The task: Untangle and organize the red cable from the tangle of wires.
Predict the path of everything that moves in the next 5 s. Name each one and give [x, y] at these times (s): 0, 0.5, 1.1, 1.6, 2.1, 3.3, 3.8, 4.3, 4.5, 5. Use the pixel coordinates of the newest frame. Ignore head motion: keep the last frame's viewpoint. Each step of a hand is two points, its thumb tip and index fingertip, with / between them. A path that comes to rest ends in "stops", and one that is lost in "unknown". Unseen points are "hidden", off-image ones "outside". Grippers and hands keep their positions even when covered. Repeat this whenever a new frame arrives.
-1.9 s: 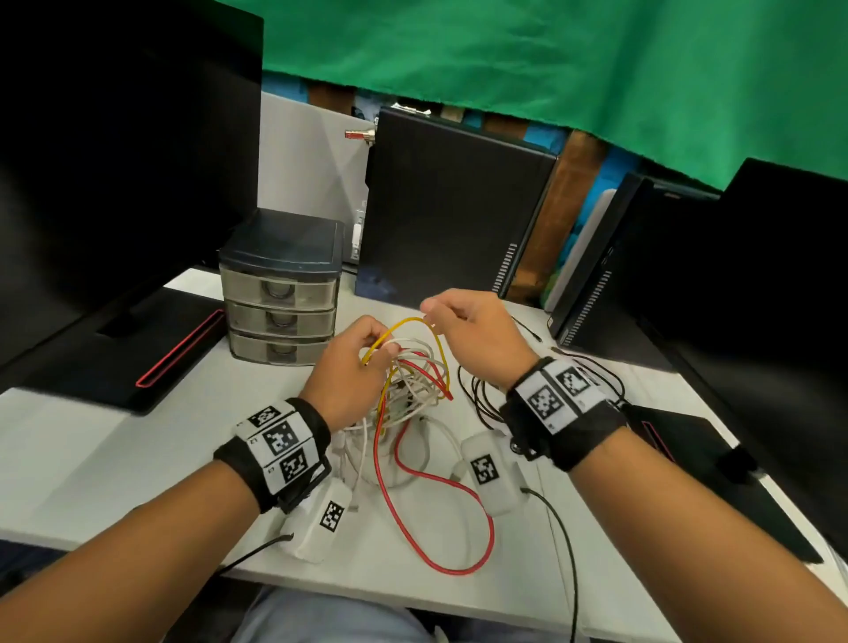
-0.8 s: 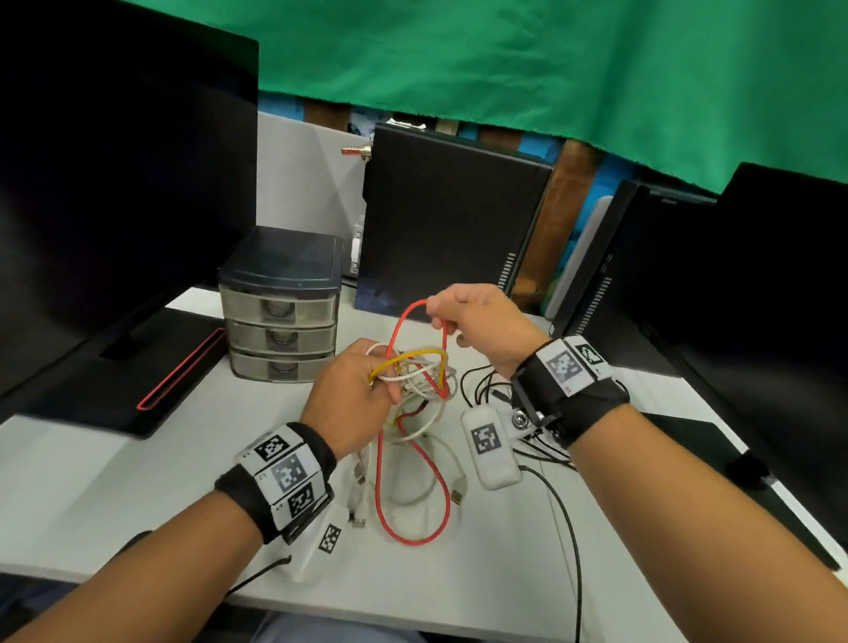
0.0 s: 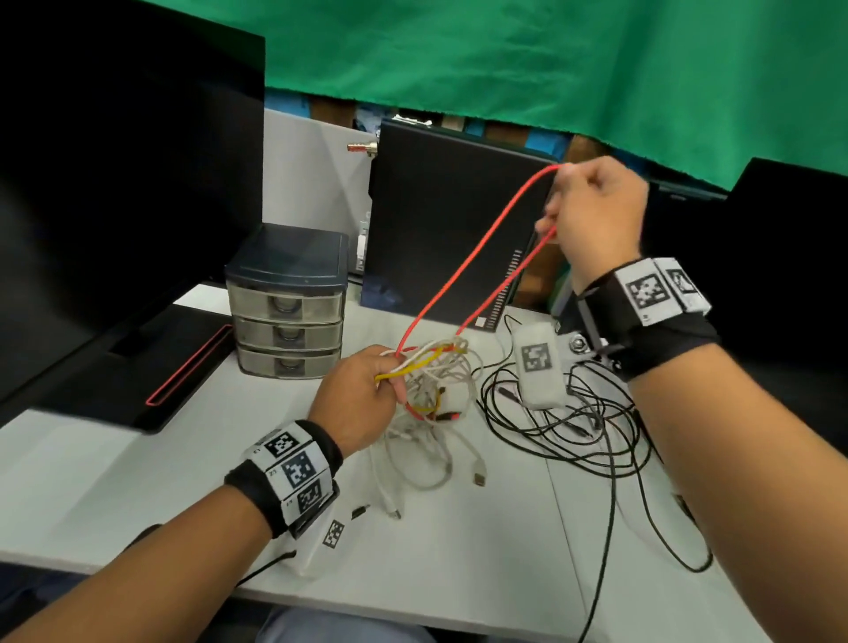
red cable: [497, 252] [564, 335] [640, 261] [478, 485] [488, 455] [413, 373] [608, 187] [609, 380] [536, 400] [471, 397]
tangle of yellow and white cables: [424, 404] [415, 427] [384, 413] [372, 407] [388, 421] [396, 434] [359, 428] [361, 419] [376, 426] [378, 409]
left hand: [378, 395]/[411, 406] [395, 396]/[406, 410] [354, 384]/[388, 380] [382, 409]/[394, 400] [406, 365]/[399, 377] [404, 359]/[402, 384] [342, 361]/[337, 386] [336, 350]/[343, 366] [362, 349]/[359, 368] [376, 335]/[381, 354]
right hand: [570, 172]/[559, 185] [419, 370]/[414, 359] [679, 93]/[649, 117] [473, 363]/[472, 346] [418, 395]/[412, 402] [416, 373]/[428, 387] [717, 66]/[733, 82] [687, 189]/[711, 214] [518, 299]/[519, 306] [450, 344]/[451, 357]

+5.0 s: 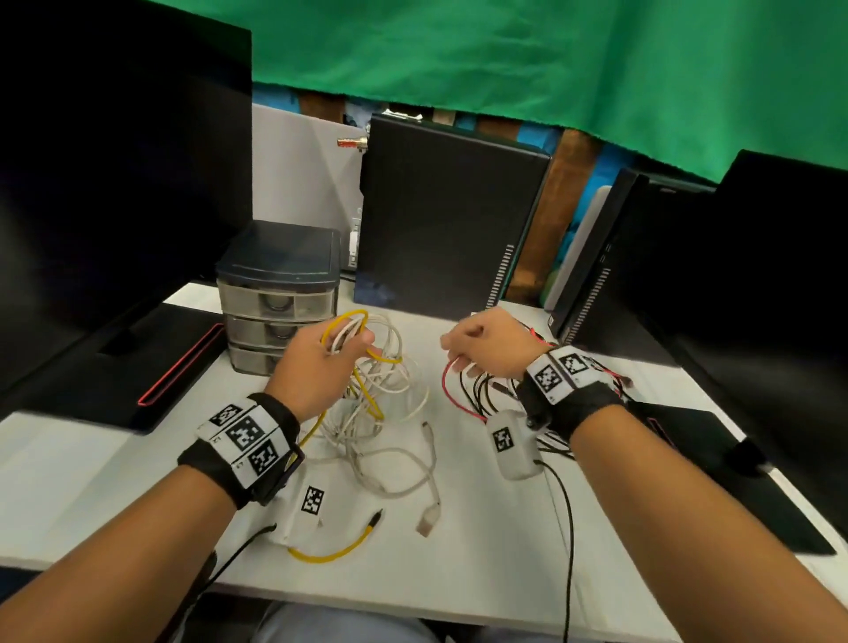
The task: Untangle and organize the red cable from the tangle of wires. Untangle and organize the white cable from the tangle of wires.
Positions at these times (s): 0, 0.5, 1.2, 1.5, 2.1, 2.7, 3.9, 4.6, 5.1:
red cable: [464, 391] [614, 399] stops
tangle of yellow and white cables: [371, 404] [389, 416] [387, 429] [394, 446] [415, 372] [398, 331] [387, 351] [372, 345] [422, 365]
white cable: hidden hidden hidden hidden hidden hidden hidden [456, 429] [459, 382]
left hand: [368, 330]/[374, 350] [403, 372]/[388, 380] [401, 391]/[373, 361] [384, 443]/[375, 412] [422, 381]/[421, 346] [401, 337]/[417, 315] [405, 334]/[453, 350] [396, 326]/[427, 334] [423, 328]/[430, 310]
right hand: [443, 339]/[444, 352] [459, 367]/[466, 348] [480, 442]/[475, 449] [487, 483]/[484, 487] [473, 467]/[475, 434] [434, 393]/[430, 405] [432, 371]/[428, 393] [441, 417]/[446, 449] [528, 322]/[522, 333]

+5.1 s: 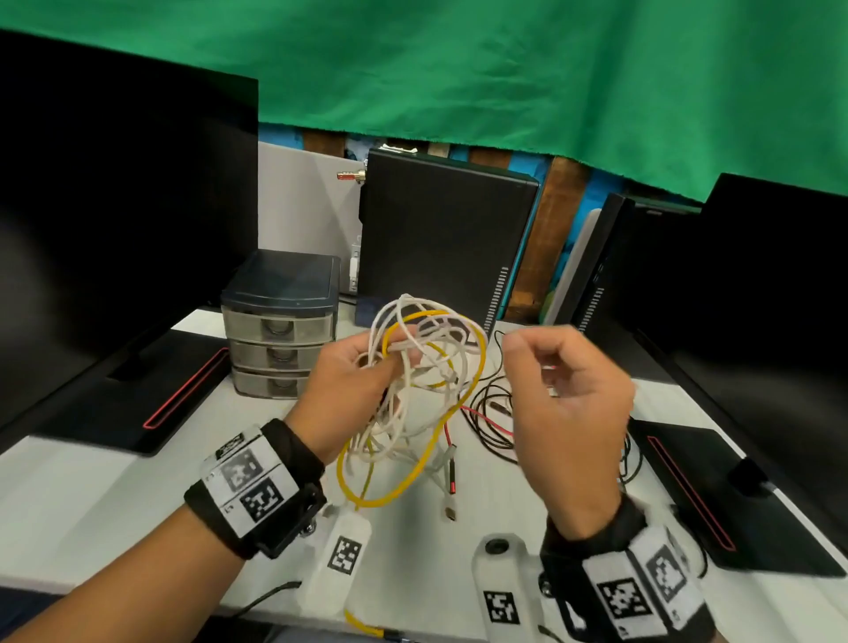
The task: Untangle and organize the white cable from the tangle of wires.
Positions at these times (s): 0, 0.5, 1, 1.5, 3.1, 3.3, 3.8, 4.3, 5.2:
tangle of yellow and white cables: [413, 384] [409, 390] [411, 398] [388, 419] hidden hidden [365, 409] [374, 379] [367, 352]
white cable: [447, 402] [450, 363] [454, 329] [503, 249] hidden hidden [525, 386] stops
left hand: [413, 349]/[420, 332] [403, 341]/[398, 313] [409, 370]/[417, 356] [385, 394]/[386, 405] unknown
right hand: [508, 341]/[501, 352] [397, 377]/[405, 360] [456, 326]/[472, 341] [565, 142]/[561, 158] unknown

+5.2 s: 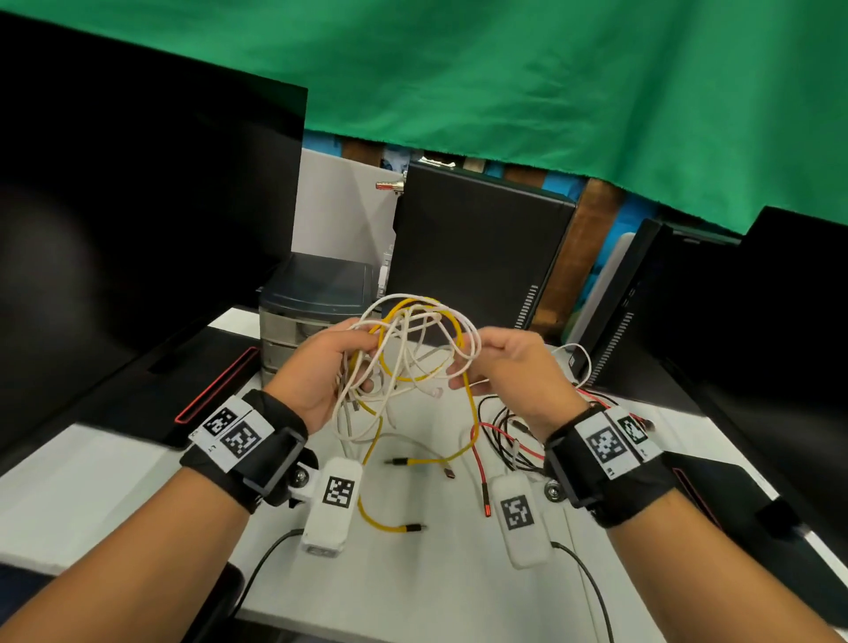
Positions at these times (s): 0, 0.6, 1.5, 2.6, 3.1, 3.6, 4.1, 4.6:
tangle of yellow and white cables: [404, 365] [409, 363] [396, 372] hidden hidden hidden [382, 368] [391, 362]
white cable: hidden hidden [366, 275] hidden hidden hidden [431, 367] [473, 319]
left hand: [379, 343]/[395, 338] [391, 339]/[407, 327] [357, 286]/[426, 326] unknown
right hand: [467, 360]/[450, 357] [454, 301]/[443, 312] [410, 262]/[401, 266] unknown

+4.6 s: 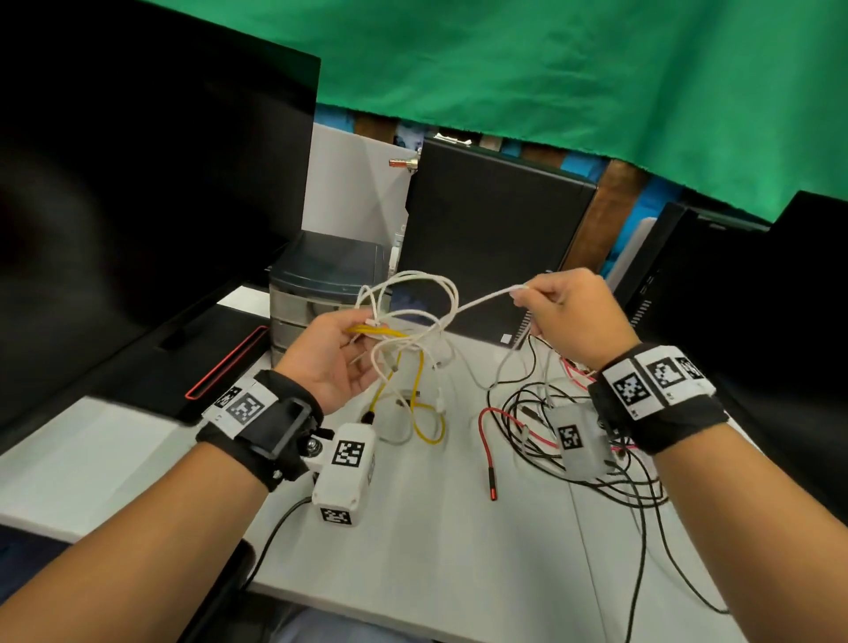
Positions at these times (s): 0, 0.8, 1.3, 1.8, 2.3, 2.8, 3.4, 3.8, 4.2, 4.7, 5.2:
tangle of yellow and white cables: [401, 345] [372, 351] [360, 362] [381, 365] [412, 382] [408, 400] [427, 396] [406, 428] hidden hidden hidden
white cable: [497, 298] [477, 203] [656, 218] [618, 432] stops
white cable: hidden hidden hidden hidden hidden hidden [405, 374] [379, 313] hidden hidden hidden
left hand: [377, 315]/[386, 323] [338, 317]/[380, 335] [319, 306]/[366, 335] [377, 312]/[392, 340] [435, 363]/[429, 353] [421, 382]/[424, 383] [417, 367]/[435, 349] [428, 265]/[439, 254] unknown
right hand: [515, 286]/[513, 308] [567, 138]/[569, 182] [721, 120]/[723, 140] [628, 323]/[616, 305] [479, 373]/[466, 373] [452, 399]/[460, 376] [490, 389]/[475, 393] [492, 414]/[479, 424] unknown

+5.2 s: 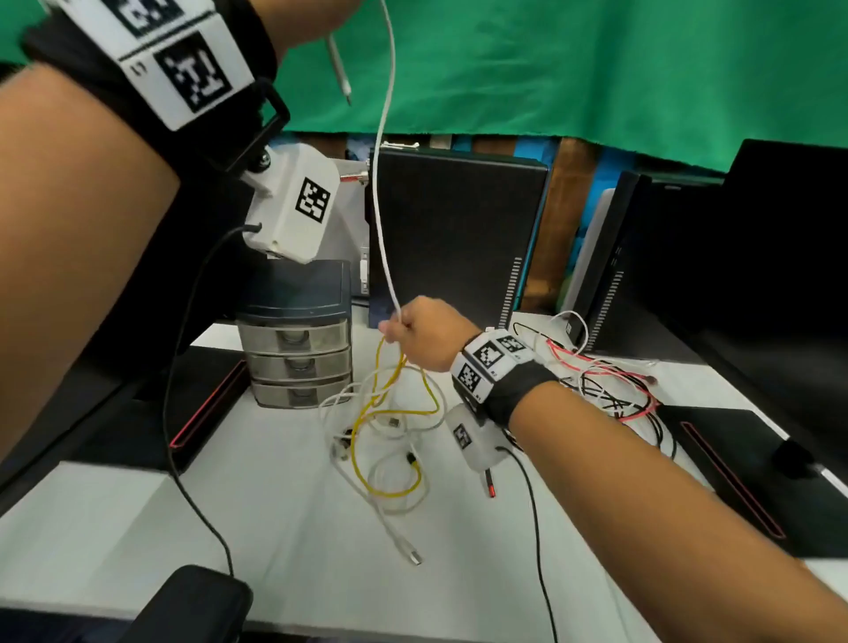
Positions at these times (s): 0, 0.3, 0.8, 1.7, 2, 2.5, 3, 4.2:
tangle of yellow and white cables: hidden hidden [432, 249] [395, 324] [384, 335] [376, 350] [377, 396] [377, 396]
white cable: hidden hidden [421, 175] [430, 229] [420, 295] [405, 198] hidden [389, 223]

